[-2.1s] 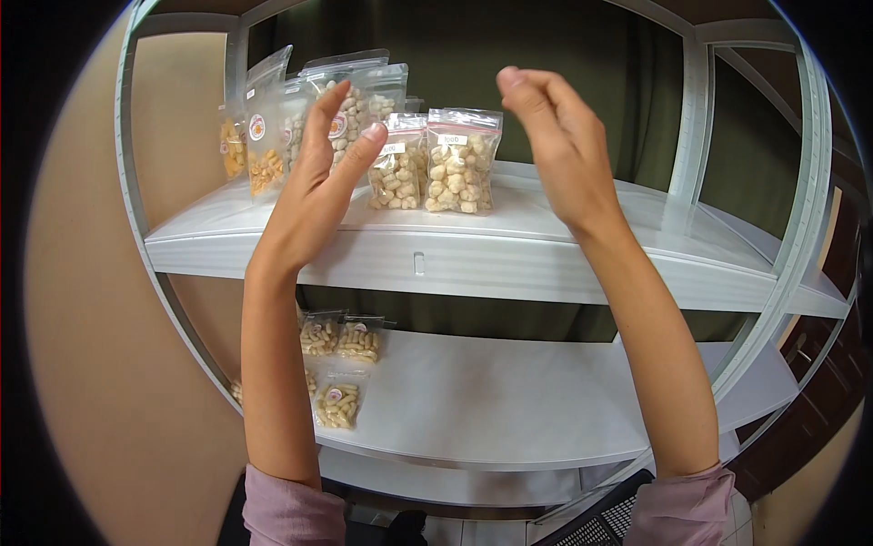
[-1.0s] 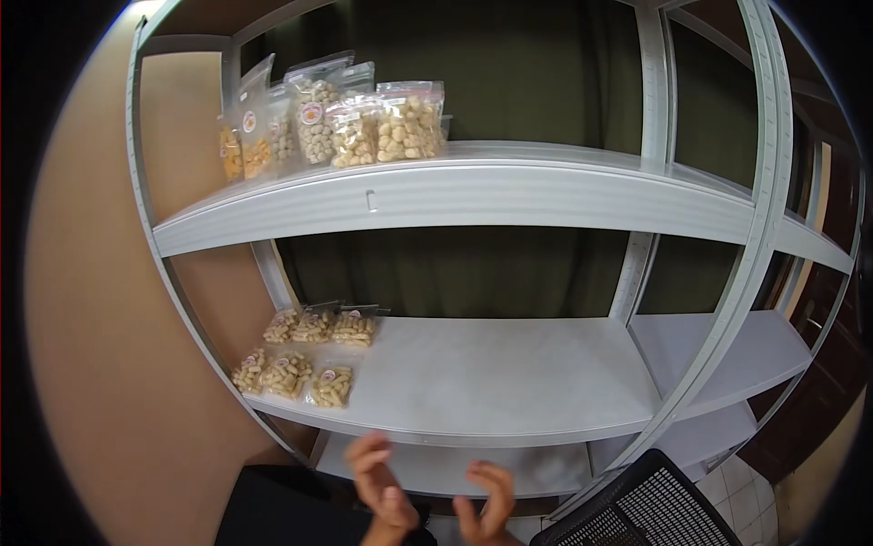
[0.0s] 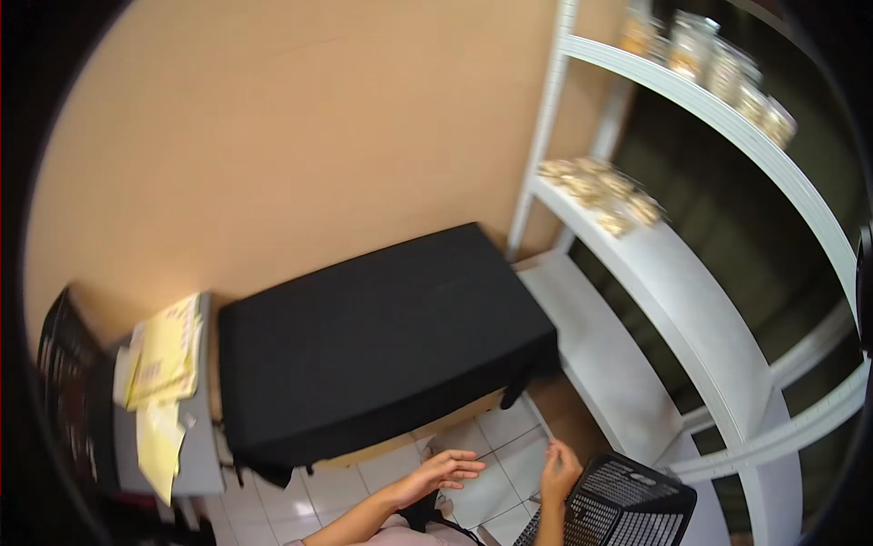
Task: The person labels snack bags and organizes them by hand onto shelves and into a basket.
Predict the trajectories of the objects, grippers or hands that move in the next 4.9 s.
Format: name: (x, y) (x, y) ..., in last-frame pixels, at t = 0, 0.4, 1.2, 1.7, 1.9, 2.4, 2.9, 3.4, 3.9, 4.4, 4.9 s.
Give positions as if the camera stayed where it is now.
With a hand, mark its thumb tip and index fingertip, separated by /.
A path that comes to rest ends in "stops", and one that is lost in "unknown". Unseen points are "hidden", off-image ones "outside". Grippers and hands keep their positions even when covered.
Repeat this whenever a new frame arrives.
small clear bag of white snacks: hidden hidden hidden (91, 471) (91, 471) (91, 471) (94, 476) (66, 428) (67, 403) (74, 363) (77, 404)
left hand: (446, 460)/(480, 458) outside/(352, 530) unknown
right hand: (550, 450)/(550, 444) (344, 490)/(341, 486) (147, 497)/(139, 489) (121, 470)/(115, 465) (111, 461)/(106, 457) (113, 455)/(109, 452) (116, 454)/(111, 449) (122, 459)/(118, 455) unknown

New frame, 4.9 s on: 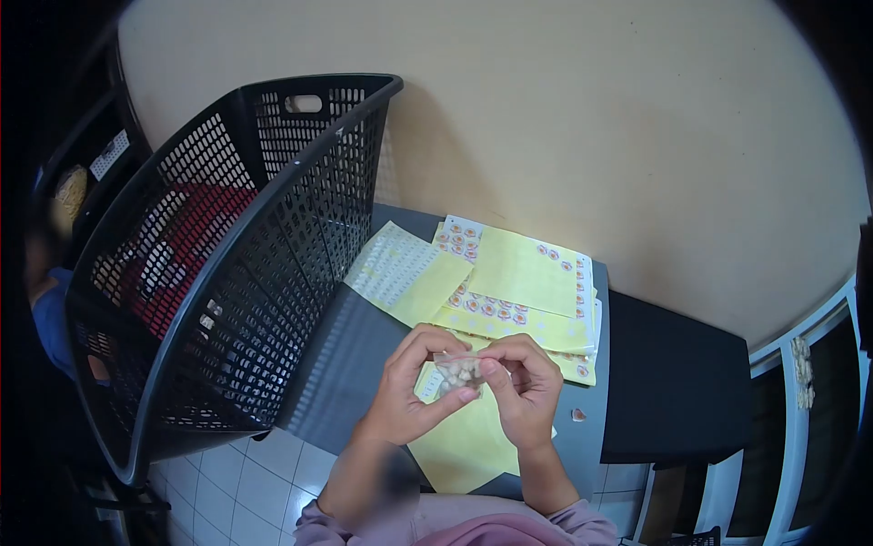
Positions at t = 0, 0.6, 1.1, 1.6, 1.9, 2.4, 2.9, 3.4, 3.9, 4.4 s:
left hand: (471, 384)/(460, 363) (448, 358)/(445, 347) (437, 355)/(430, 334) (447, 364)/(439, 348) (459, 370)/(429, 337) (459, 367)/(447, 340) (449, 360)/(445, 353) (443, 356)/(442, 349) (443, 355)/(442, 350) (442, 353)/(440, 341)
right hand: (480, 364)/(483, 357) (458, 354)/(462, 340) (452, 356)/(455, 349) (454, 358)/(461, 355) (461, 358)/(467, 355) (483, 352)/(486, 350) (471, 357)/(476, 344) (472, 351)/(477, 343) (465, 358)/(470, 345) (463, 354)/(467, 345)

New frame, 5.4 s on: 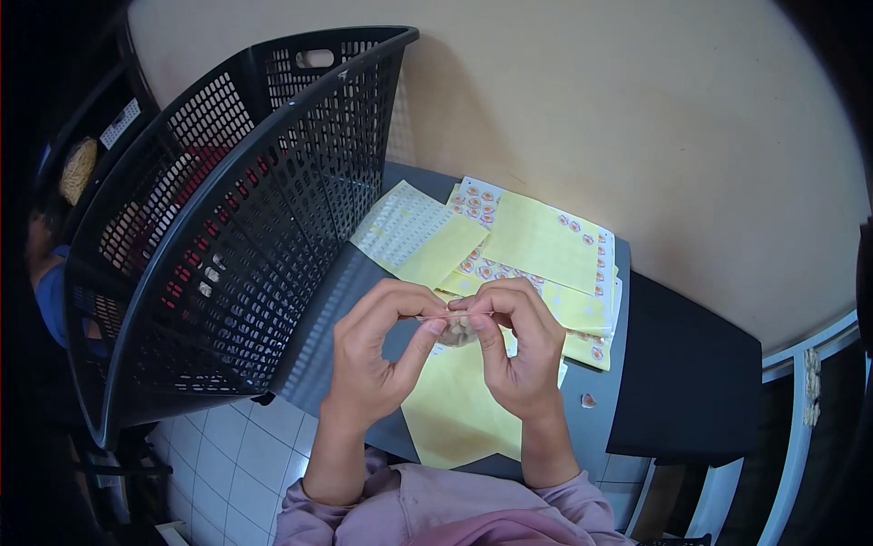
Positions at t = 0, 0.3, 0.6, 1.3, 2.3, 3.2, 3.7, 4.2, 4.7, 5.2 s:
small clear bag of white snacks: (458, 328) (456, 330) (463, 342) (441, 322) (457, 312) (451, 334) (443, 334) (445, 350) (457, 330) (472, 329)
left hand: (439, 321)/(436, 312) (450, 321)/(439, 315) (450, 339)/(419, 332) (426, 336)/(422, 338) (440, 335)/(435, 333) (451, 357)/(428, 350) (428, 342)/(409, 337) (450, 357)/(456, 326) (476, 342)/(471, 326) (487, 344)/(486, 326)
right hand: (465, 316)/(473, 306) (466, 319)/(478, 315) (478, 324)/(492, 321) (458, 318)/(470, 306) (459, 325)/(464, 313) (464, 347)/(481, 325) (453, 341)/(473, 334) (463, 352)/(474, 339) (541, 383)/(556, 364) (527, 354)/(545, 328)

